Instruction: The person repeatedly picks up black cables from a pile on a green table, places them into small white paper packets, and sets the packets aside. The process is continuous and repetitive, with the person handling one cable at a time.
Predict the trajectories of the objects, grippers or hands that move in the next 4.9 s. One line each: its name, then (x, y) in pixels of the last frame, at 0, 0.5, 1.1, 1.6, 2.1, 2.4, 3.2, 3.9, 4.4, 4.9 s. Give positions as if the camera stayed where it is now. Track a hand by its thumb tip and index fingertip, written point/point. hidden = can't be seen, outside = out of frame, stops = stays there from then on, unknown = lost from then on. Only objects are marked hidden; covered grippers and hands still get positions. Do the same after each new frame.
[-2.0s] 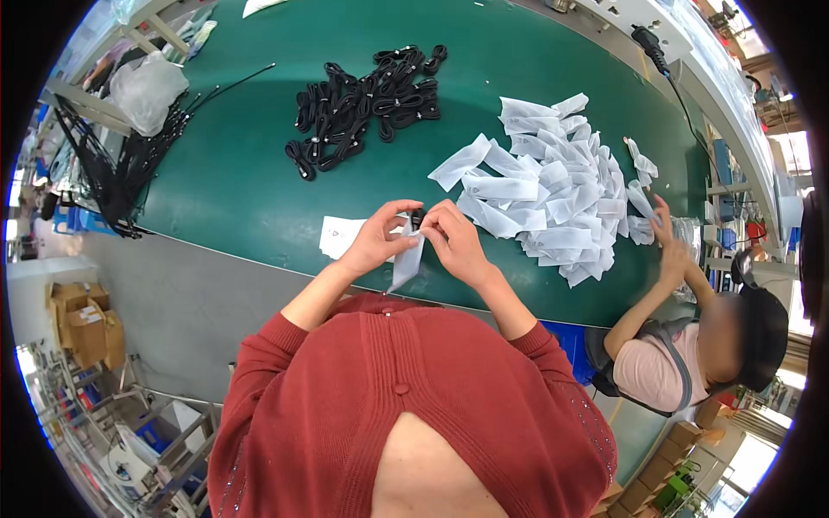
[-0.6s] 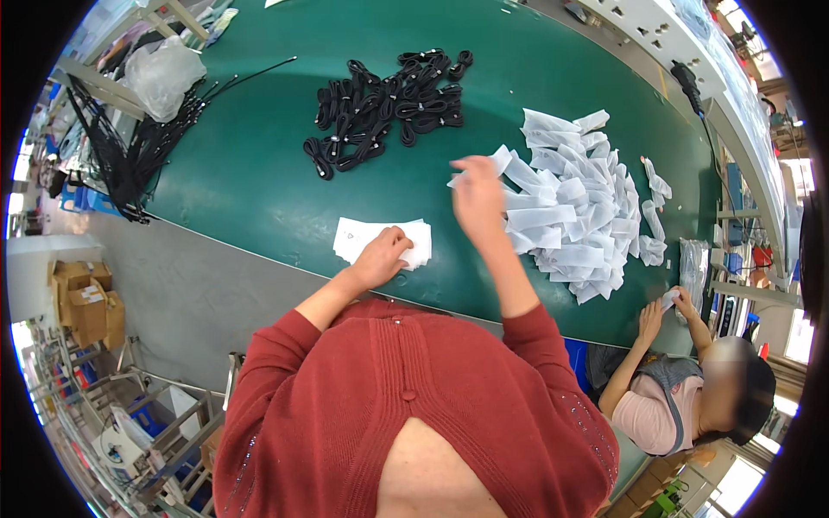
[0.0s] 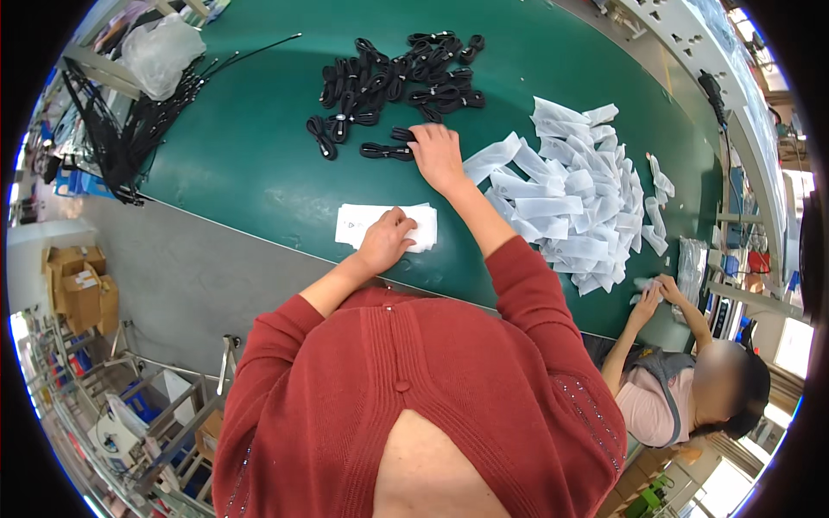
coiled black cable: (408, 136) (444, 223) (430, 245) (424, 237) (425, 232) (435, 231) (429, 215) (423, 221) (421, 233) (429, 234)
small white packet: hidden (396, 225) (378, 218) (386, 231) (398, 240) (412, 239) (398, 228) (383, 232) (383, 236) (386, 240)
left hand: (410, 241)/(414, 227) (405, 231)/(402, 227) (402, 233)/(400, 230) (399, 230)/(400, 228) (401, 210)/(395, 209) (412, 218)/(406, 219) (370, 202)/(369, 200) (386, 197)/(385, 195) (394, 207)/(393, 204) (399, 217)/(399, 215)
right hand: (411, 141)/(413, 130) (437, 237)/(444, 216) (425, 250)/(426, 238) (431, 223)/(429, 226) (425, 233)/(432, 224) (427, 230)/(433, 225) (452, 210)/(457, 211) (443, 234)/(452, 230) (438, 242)/(444, 239) (447, 223)/(442, 229)

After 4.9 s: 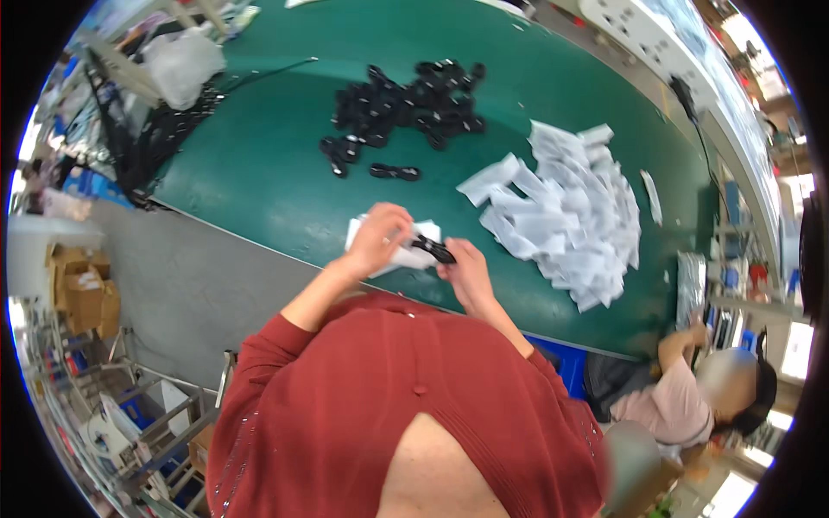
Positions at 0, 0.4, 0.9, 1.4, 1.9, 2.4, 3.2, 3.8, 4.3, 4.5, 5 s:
coiled black cable: (433, 249) (436, 227) (426, 223) hidden hidden hidden hidden hidden hidden hidden hidden
small white packet: (392, 254) (416, 252) (415, 248) (425, 246) (426, 252) (441, 238) (461, 221) hidden hidden hidden hidden
coiled black cable: (395, 172) (395, 172) (395, 172) (395, 172) (395, 172) (395, 172) (395, 172) (389, 174) (399, 176) (417, 171) (450, 197)
left hand: (405, 233)/(405, 231) (423, 223)/(420, 220) (421, 205)/(429, 207) (440, 227)/(445, 211) (434, 218)/(431, 214) (417, 267)/(421, 261) (426, 253)/(425, 250) (404, 257)/(402, 256) (390, 257)/(387, 255) (396, 257)/(393, 255) (402, 258)/(399, 257)
right hand: (450, 241)/(445, 246) (434, 238)/(444, 216) (439, 232)/(435, 226) (443, 218)/(442, 215) (449, 220)/(448, 218) (434, 274)/(428, 263) (465, 241)/(467, 231) (403, 175)/(397, 148) (411, 182)/(408, 165) (424, 175)/(425, 164) (455, 193)/(454, 199)

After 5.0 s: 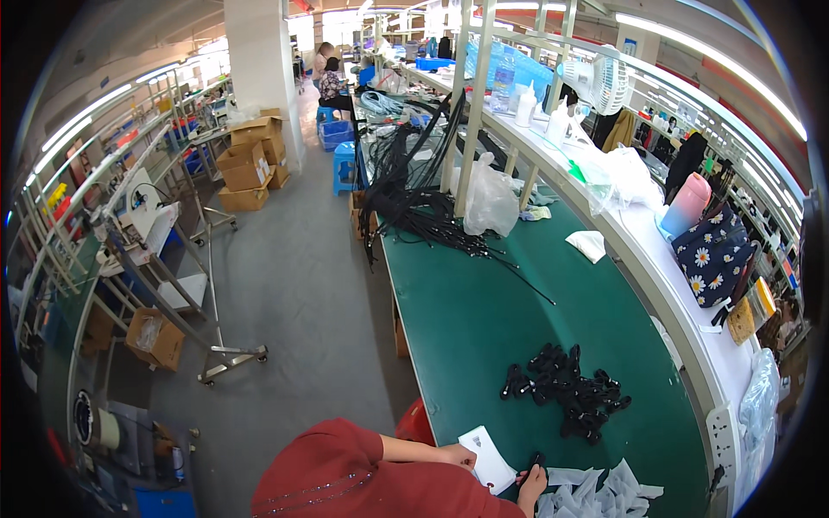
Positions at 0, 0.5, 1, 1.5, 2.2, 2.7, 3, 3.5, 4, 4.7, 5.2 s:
coiled black cable: (534, 465) (535, 467) (536, 466) (533, 466) (530, 475) (515, 494) (505, 492) (507, 490) (513, 487) (496, 491) hidden
small white packet: hidden hidden hidden hidden (485, 459) (481, 460) (480, 459) (476, 464) (473, 464) (484, 474) (493, 482)
left hand: (468, 471)/(467, 468) (471, 473)/(468, 470) (471, 474)/(470, 471) (469, 474)/(467, 472) (484, 476)/(492, 471) (491, 472)/(493, 469) (493, 470)/(493, 467) (493, 467)/(495, 463) (492, 458)/(492, 455) (492, 473)/(492, 473) (498, 475)/(501, 471)
right hand: (536, 465)/(530, 467) (539, 466)/(543, 460) (539, 467)/(544, 460) (536, 465)/(542, 458) (520, 476)/(524, 474) (500, 498)/(513, 492) (490, 498)/(503, 488) (493, 491)/(502, 486) (498, 493)/(510, 487) (498, 490)/(491, 490) (504, 482)/(510, 479)

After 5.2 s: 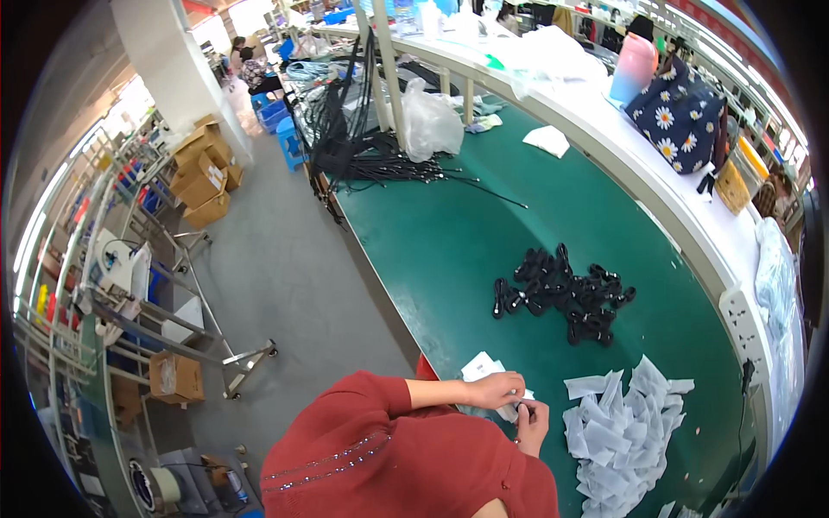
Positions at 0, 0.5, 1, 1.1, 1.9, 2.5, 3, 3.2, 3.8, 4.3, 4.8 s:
small white packet: (512, 408) (559, 403) hidden hidden hidden (589, 398) stops
coiled black cable: hidden hidden hidden hidden (541, 332) (544, 402) (533, 413) (527, 415) (509, 421) (528, 401) (540, 393)
small white packet: hidden hidden hidden hidden hidden (495, 387) (490, 385) (491, 386) (502, 376) (512, 399) (526, 400)
left hand: (514, 400)/(515, 396) (537, 393)/(539, 384) (495, 415)/(521, 390) (494, 417)/(519, 391) (493, 413)/(516, 389) (497, 388)/(502, 383) (504, 402)/(507, 397) (504, 397)/(505, 394) (503, 404)/(506, 402) (520, 397)/(522, 394) (545, 377)/(546, 384)
right hand: (522, 406)/(528, 402) (583, 402)/(589, 398) (539, 321)/(551, 295) (528, 315)/(535, 286) (531, 340)/(533, 330) (542, 410)/(550, 405) (532, 421)/(541, 414) (525, 424)/(535, 415) (512, 423)/(512, 417) (524, 414)/(543, 400) (534, 405)/(544, 400)

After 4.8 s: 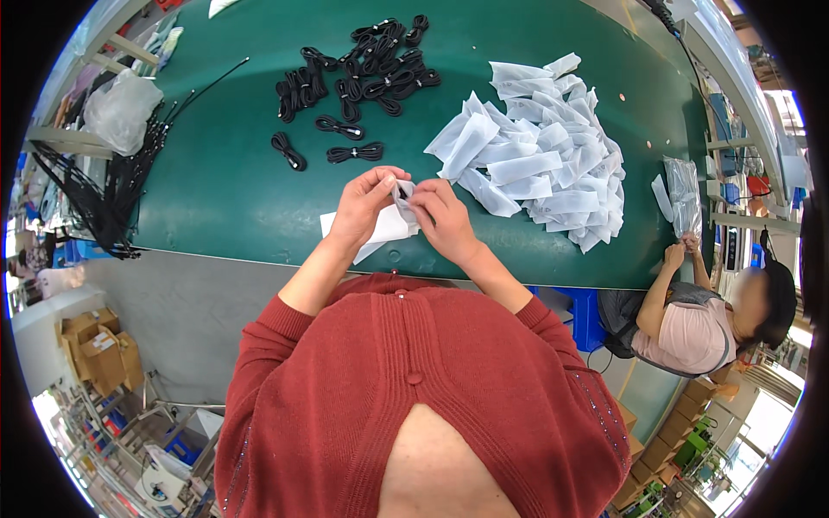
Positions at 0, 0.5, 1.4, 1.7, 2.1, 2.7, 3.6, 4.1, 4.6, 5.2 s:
small white packet: (404, 207) (496, 138) (506, 153) (506, 153) (506, 153) (506, 153) hidden hidden hidden hidden
coiled black cable: (355, 153) (355, 153) (427, 213) (424, 227) (417, 233) hidden hidden hidden hidden hidden
small white packet: hidden (368, 222) (370, 223) (373, 224) (377, 226) (413, 187) (502, 153) stops
coiled black cable: (339, 127) (339, 127) (339, 127) (339, 127) (339, 127) (339, 127) (381, 145) (426, 212) (421, 230) (416, 216)
left hand: (390, 176)/(400, 180) (398, 224)/(395, 211) (392, 213)/(389, 211) (392, 213)/(389, 211) (393, 216)/(390, 214) (397, 178)/(400, 175) (396, 220)/(393, 217) (390, 214)/(386, 211) (387, 222)/(386, 219) (375, 217)/(373, 214)
right hand: (412, 208)/(413, 197) (478, 143)/(480, 127) (437, 223)/(437, 215) (434, 234)/(434, 230) (425, 238)/(421, 223) (426, 189)/(428, 183) (398, 158)/(401, 149) (448, 217)/(448, 215) (437, 222)/(439, 230) (437, 217)/(437, 223)

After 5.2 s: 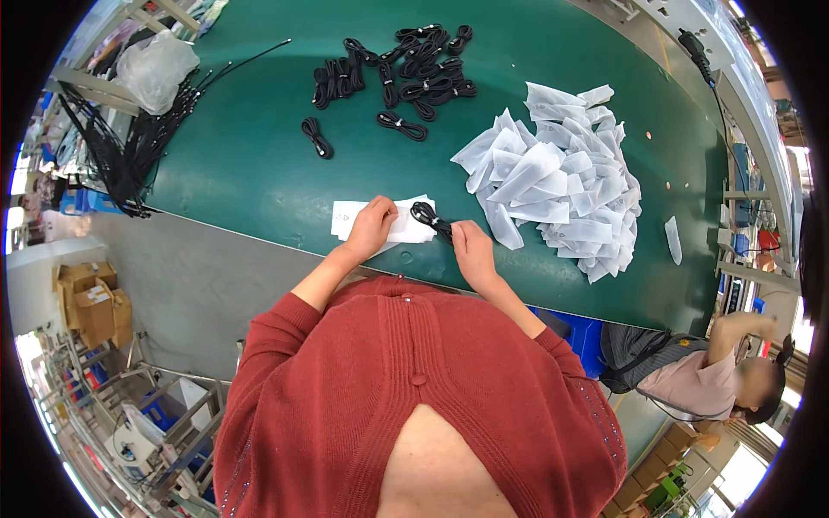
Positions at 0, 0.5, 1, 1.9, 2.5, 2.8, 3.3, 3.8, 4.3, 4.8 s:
small white packet: (382, 221) (375, 211) (384, 215) (400, 230) (433, 203) (485, 161) (488, 164) (491, 168) stops
coiled black cable: (317, 139) (317, 139) (317, 139) (317, 139) (317, 139) (317, 139) (338, 137) (445, 174) (454, 221) (432, 227)
left hand: (393, 216)/(392, 213) (397, 215)/(396, 212) (413, 209)/(409, 205) (406, 196)/(403, 195) (419, 187)/(418, 182) (401, 233)/(396, 222) (394, 250)/(390, 239) (402, 228)/(400, 222) (417, 227)/(416, 219) (410, 221)/(408, 216)
right hand: (454, 226)/(453, 231) (439, 231)/(440, 236) (435, 230)/(432, 218) (430, 223)/(439, 214) (459, 191)/(466, 184) (464, 155)/(474, 133) (348, 161)/(344, 146) (450, 180)/(452, 167) (458, 234)/(462, 213) (444, 243)/(439, 223)

